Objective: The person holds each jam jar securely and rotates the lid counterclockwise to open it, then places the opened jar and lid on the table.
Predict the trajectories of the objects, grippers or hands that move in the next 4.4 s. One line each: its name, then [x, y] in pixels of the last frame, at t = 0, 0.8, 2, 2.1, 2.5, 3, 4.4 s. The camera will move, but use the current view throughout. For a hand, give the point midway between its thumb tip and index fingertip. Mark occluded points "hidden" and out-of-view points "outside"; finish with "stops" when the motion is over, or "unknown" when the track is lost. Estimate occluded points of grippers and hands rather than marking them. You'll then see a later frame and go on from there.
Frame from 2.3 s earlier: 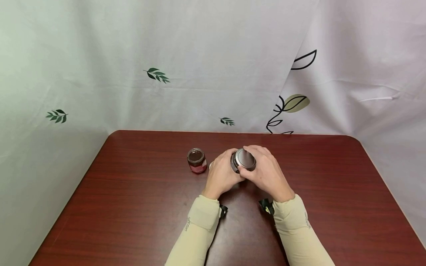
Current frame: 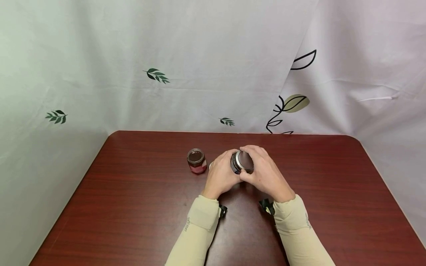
silver metal jar lid: [245, 161] [245, 161] [247, 159] [247, 159] [248, 158] [250, 158] [256, 157]
right hand: [240, 161] [240, 161] [243, 159] [243, 159] [244, 159] [245, 158] [250, 156]

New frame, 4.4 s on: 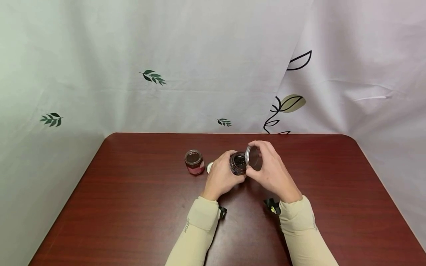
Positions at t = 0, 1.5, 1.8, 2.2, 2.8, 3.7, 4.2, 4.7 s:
silver metal jar lid: [253, 157] [257, 159] [258, 159] [258, 160] [260, 161] [260, 162] stops
right hand: [248, 157] [255, 159] [255, 160] [256, 160] [258, 161] [258, 163] stops

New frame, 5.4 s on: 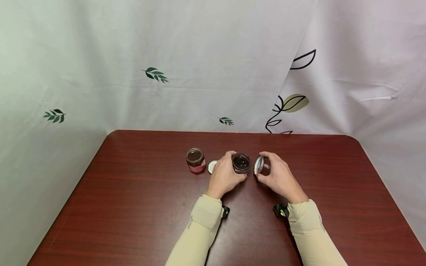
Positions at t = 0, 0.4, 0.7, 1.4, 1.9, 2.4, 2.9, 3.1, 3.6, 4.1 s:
right hand: [258, 165] [258, 167] [258, 167] [259, 168] [262, 168] [263, 169] [263, 170] stops

